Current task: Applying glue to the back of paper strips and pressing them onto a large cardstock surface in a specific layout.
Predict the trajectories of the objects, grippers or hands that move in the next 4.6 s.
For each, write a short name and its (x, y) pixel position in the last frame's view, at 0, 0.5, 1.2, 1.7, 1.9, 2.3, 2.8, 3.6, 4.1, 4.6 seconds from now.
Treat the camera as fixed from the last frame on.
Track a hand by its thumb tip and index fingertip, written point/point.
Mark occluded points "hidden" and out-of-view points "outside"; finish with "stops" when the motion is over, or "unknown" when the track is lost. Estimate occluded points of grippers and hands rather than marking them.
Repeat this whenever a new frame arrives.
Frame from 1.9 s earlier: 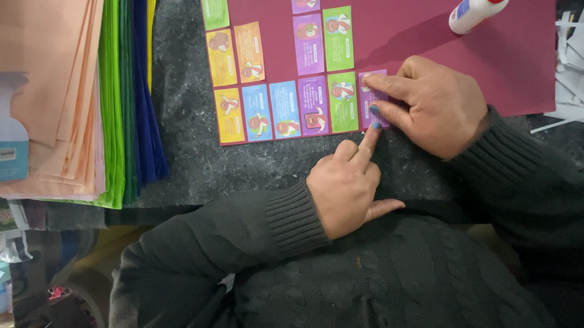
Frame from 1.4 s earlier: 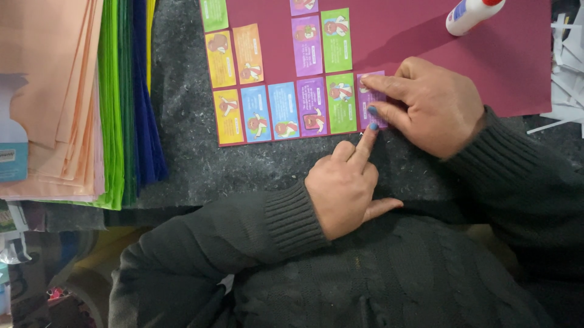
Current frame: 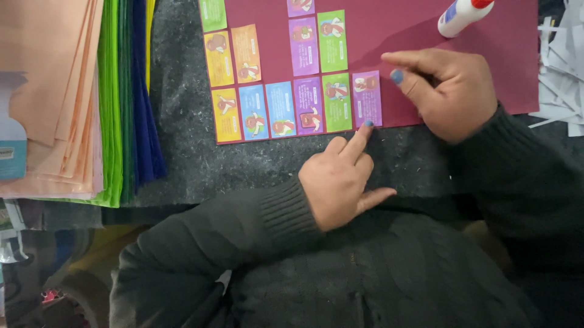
purple illustrated card: (367, 98) (380, 93) (370, 96) (372, 97) (372, 93) (375, 93) (374, 89) (365, 83) (399, 107) (409, 157)
left hand: (389, 194)/(363, 167) (407, 155)/(374, 71) (347, 107)/(335, 43) (370, 114)/(363, 72) (383, 122)/(366, 96) (388, 119)/(370, 89) (387, 115)/(369, 86) (368, 104)/(355, 107) (361, 123)/(362, 120) (369, 162)/(373, 156)
right hand: (399, 75)/(390, 58) (436, 62)/(424, 50) (430, 68)/(422, 63) (397, 98)/(392, 82) (400, 86)/(395, 71) (401, 83)/(395, 70) (400, 84)/(392, 70) (400, 82)/(392, 70) (423, 62)/(413, 56) (404, 124)/(401, 124)

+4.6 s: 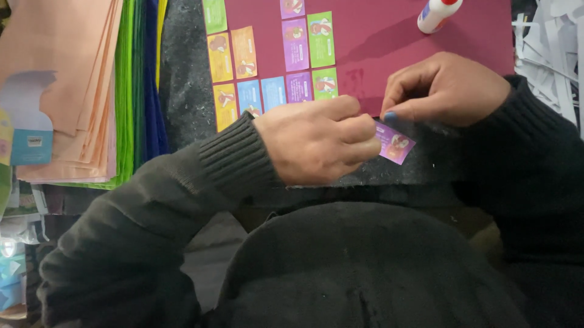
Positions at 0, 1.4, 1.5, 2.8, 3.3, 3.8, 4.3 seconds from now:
purple illustrated card: (391, 143) (353, 86) stops
left hand: (353, 148)/(356, 143) (349, 151)/(349, 111) (348, 154)/(348, 113) (350, 155)/(346, 115) stops
right hand: (391, 114)/(389, 115) (371, 82)/(371, 83) (370, 84)/(370, 85) (370, 89)/(373, 86) (371, 89)/(372, 86) (369, 90)/(371, 87) (361, 98)/(355, 73)

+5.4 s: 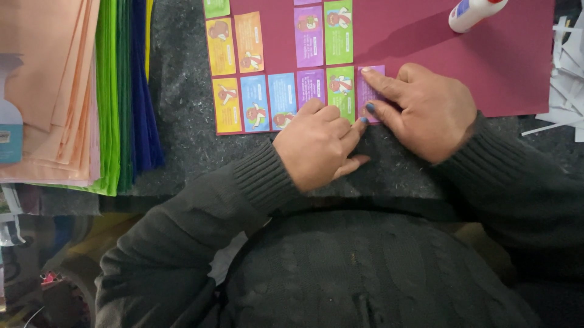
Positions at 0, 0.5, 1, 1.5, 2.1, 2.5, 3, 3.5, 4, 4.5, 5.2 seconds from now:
purple illustrated card: (370, 94) (369, 93) (369, 94) (372, 94) (372, 94) (372, 93) (372, 93) (366, 96) (372, 97) (371, 77) (375, 86)
left hand: (362, 163)/(361, 124) (362, 163)/(361, 125) (362, 160)/(361, 123) (370, 148)/(367, 78) (365, 144)/(363, 77) (366, 152)/(362, 78) (366, 154)/(363, 78) (358, 136)/(340, 60) (367, 148)/(353, 63) (376, 189)/(386, 96) (380, 196)/(396, 105)
right hand: (369, 108)/(366, 73) (368, 108)/(366, 72) (372, 106)/(370, 69) (413, 76)/(399, 64) (397, 92)/(394, 76) (386, 110)/(391, 87) (385, 111)/(389, 88) (373, 118)/(371, 89) (408, 107)/(399, 73) outside (470, 39)/outside

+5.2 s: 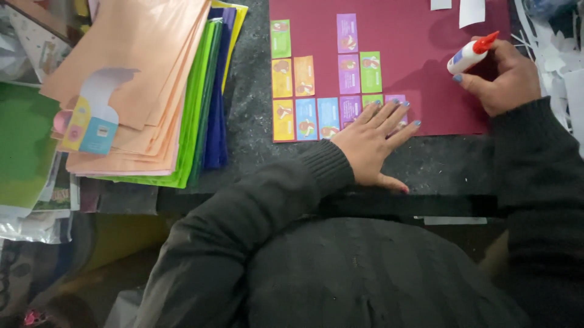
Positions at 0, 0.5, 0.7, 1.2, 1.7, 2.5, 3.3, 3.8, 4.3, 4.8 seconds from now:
white glue bottle with red nozzle: (469, 56) (484, 61) (487, 57) (488, 47) (496, 44) (521, 24) outside outside outside outside
white paper strip: hidden outside outside outside (427, 1) (409, 50) stops
left hand: (406, 191)/(414, 121) outside outside outside (416, 6)/outside (401, 23)/(393, 2) (400, 96)/(412, 66) (403, 98)/(407, 64) (403, 104)/(406, 63) (406, 101)/(410, 62)
right hand: (462, 82)/(476, 50) (467, 80)/(477, 54) (463, 80)/(473, 57) (463, 80)/(471, 57) (468, 79)/(479, 57) (482, 66)/(491, 42) (483, 37)/(480, 27) outside outside/(456, 11) (464, 8)/(465, 9)

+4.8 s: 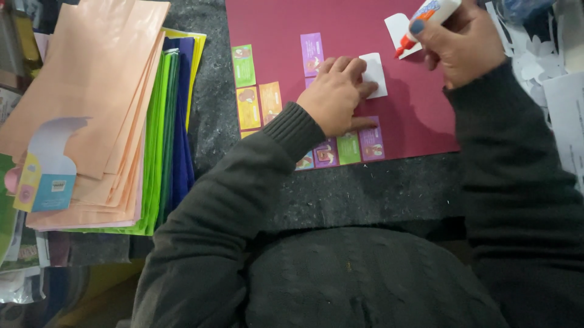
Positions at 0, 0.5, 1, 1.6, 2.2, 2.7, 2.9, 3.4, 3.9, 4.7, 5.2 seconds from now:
white glue bottle with red nozzle: (432, 15) (398, 32) (399, 30) (400, 33) (393, 36) (393, 35) (392, 37) (392, 35) (391, 36) (405, 31) (404, 29)
white paper strip: (400, 34) (398, 18) stops
left hand: (374, 125)/(374, 84) (374, 125)/(363, 94) (373, 126)/(360, 93) (368, 127)/(369, 85) (369, 126)/(367, 88) (370, 125)/(370, 87) stops
right hand: (420, 28)/(422, 27) (386, 44)/(388, 32) (388, 47)/(395, 29) (391, 49)/(396, 34) (384, 47)/(388, 35) (385, 46)/(391, 35) (381, 47)/(388, 36) (382, 45)/(386, 34) (380, 46)/(385, 35) (399, 40)/(406, 37) (397, 39)/(401, 31)

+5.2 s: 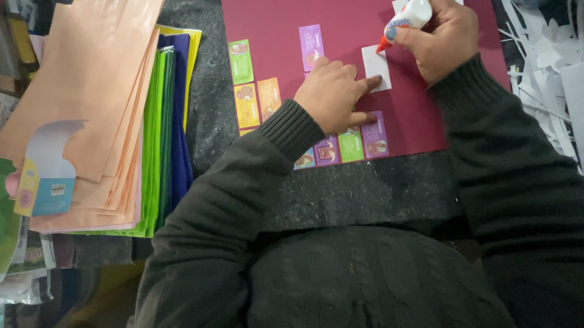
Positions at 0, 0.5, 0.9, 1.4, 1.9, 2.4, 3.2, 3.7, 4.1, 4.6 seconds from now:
white glue bottle with red nozzle: (408, 18) (405, 22) (398, 32) (411, 32) (409, 36) (396, 45) (406, 33) (462, 3) outside outside
white paper strip: (399, 6) (399, 6) (399, 6) (399, 6) (399, 6) (399, 6) (399, 6) (399, 6) (424, 26) (421, 40)
left hand: (372, 119)/(375, 80) (365, 102)/(365, 72) (363, 101)/(358, 81) (362, 102)/(355, 76) (364, 103)/(356, 72) (365, 105)/(356, 73) (364, 103)/(357, 70) (359, 81)/(357, 66) (404, 35)/(406, 23) (405, 82)/(399, 56)
right hand: (400, 29)/(404, 20) (397, 33)/(400, 27) (388, 42)/(396, 36) (404, 42)/(407, 36) (406, 42)/(410, 35) (387, 58)/(391, 43) (396, 49)/(404, 46) outside/(463, 3) outside (435, 8)/outside

